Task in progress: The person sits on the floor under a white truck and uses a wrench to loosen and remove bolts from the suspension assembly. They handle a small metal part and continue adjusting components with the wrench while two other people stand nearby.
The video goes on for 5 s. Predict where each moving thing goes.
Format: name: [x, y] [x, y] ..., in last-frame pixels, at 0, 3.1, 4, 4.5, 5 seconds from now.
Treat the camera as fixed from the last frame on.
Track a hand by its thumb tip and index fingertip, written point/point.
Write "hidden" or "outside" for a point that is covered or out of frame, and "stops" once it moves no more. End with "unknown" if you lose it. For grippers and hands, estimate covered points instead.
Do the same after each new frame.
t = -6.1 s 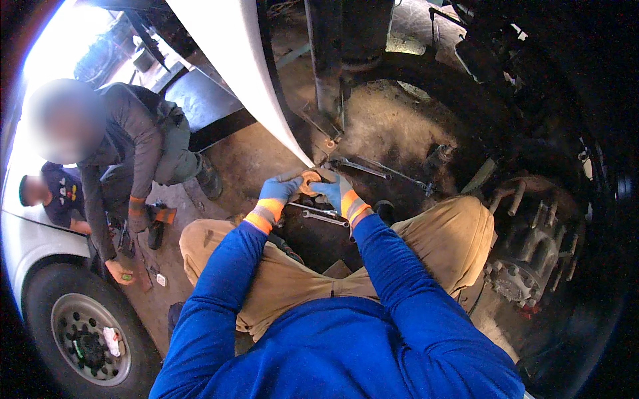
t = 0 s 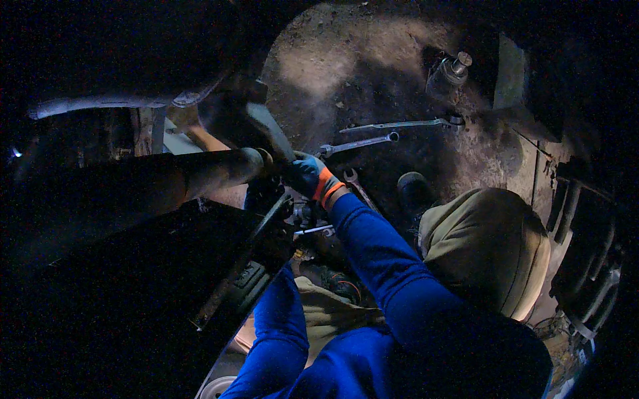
right hand: [286, 175]/[280, 161] [289, 148]/[283, 144] [297, 160]/[289, 158] [299, 155]/[291, 157] [291, 153]/[282, 152]

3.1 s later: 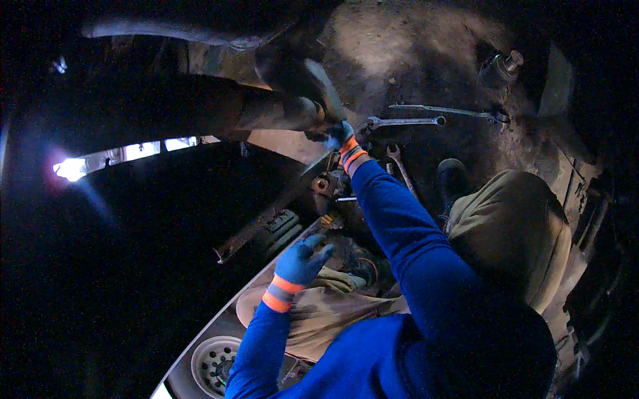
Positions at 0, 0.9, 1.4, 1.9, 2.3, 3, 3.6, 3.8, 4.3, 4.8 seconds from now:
left hand: [328, 253]/[324, 241] [336, 248]/[326, 236] [337, 247]/[325, 239] [337, 246]/[327, 237] [336, 246]/[329, 237] [337, 248]/[327, 237] [334, 247]/[333, 236] [335, 248]/[327, 238] [334, 247]/[330, 237] [331, 247]/[338, 238]
right hand: [326, 117]/[320, 112] [334, 129]/[325, 127] [336, 124]/[327, 125] [327, 122]/[317, 120] [327, 115]/[315, 114] [340, 127]/[332, 124] [329, 126]/[323, 125] [324, 123]/[316, 121] [324, 121]/[316, 118] [322, 112]/[311, 114]

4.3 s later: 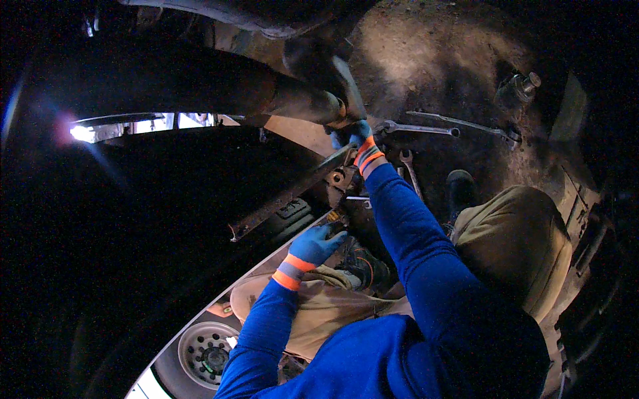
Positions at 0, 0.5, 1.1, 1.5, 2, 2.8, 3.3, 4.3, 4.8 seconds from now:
large shiny combination wrench: [422, 129] [422, 129] [422, 129] [422, 129] [422, 129] [422, 129] [422, 129] [418, 138] [361, 156]
left hand: [341, 243]/[337, 233] [338, 242]/[346, 234] [336, 241]/[344, 232] [344, 243]/[339, 233] [406, 151]/[402, 137] [361, 63]/[348, 48] [337, 76]/[335, 62] [348, 70]/[344, 52] [334, 72]/[326, 59]
right hand: [347, 119]/[339, 115] [347, 110]/[335, 110] [344, 111]/[336, 111] [343, 109]/[336, 110] [345, 116]/[336, 113] [342, 109]/[336, 110] [343, 128]/[339, 125] [409, 123]/[417, 125] [351, 136]/[349, 136]

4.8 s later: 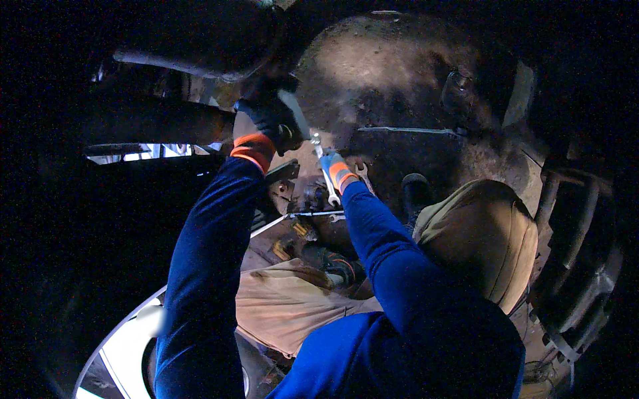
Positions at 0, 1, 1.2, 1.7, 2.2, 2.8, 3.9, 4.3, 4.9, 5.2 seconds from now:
large shiny combination wrench: [326, 172] [294, 181] [298, 176] [294, 178] [308, 180] [312, 178] [315, 182] [337, 161] stops
left hand: [279, 101]/[275, 92] [266, 107]/[257, 106] [282, 98]/[266, 103] [283, 109]/[269, 99] [287, 97]/[281, 90] [287, 95]/[286, 88] [276, 99]/[275, 90] [288, 90]/[288, 83] [280, 104]/[279, 95] [279, 95]/[276, 98]
right hand: [318, 155]/[317, 156] [286, 162]/[285, 148] [297, 147]/[295, 139] [291, 157]/[290, 146] [300, 155]/[297, 146] [308, 152]/[303, 145] [305, 154]/[300, 146] [320, 144]/[314, 140] [314, 146]/[306, 142] [315, 147]/[307, 143]

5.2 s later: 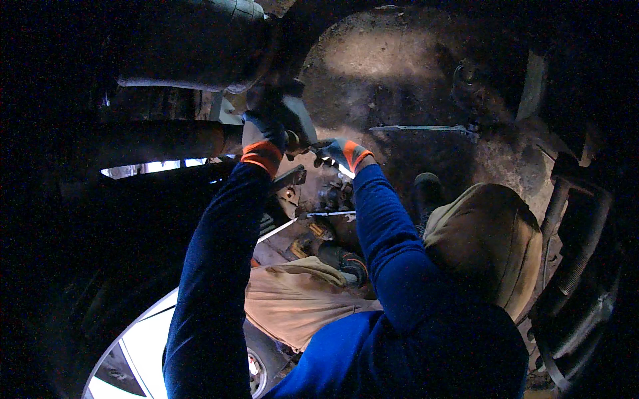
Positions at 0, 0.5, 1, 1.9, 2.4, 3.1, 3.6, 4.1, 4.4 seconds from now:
large shiny combination wrench: [340, 167] [338, 166] [339, 168] [337, 168] [324, 179] [315, 190] [337, 169] [308, 191] [303, 190]
left hand: [278, 107]/[276, 109] [281, 113]/[276, 105] [275, 115]/[273, 112] [282, 113]/[281, 104] [293, 101]/[289, 102] [282, 109]/[278, 104] [277, 112]/[272, 109] [278, 116]/[270, 112] [275, 116]/[266, 116]
right hand: [321, 152]/[314, 148] [320, 154]/[314, 150] [323, 154]/[318, 149] [322, 152]/[321, 152] [320, 155]/[315, 146] [305, 157]/[303, 150] [314, 155]/[309, 147] [305, 163]/[301, 157] [303, 159]/[300, 157]

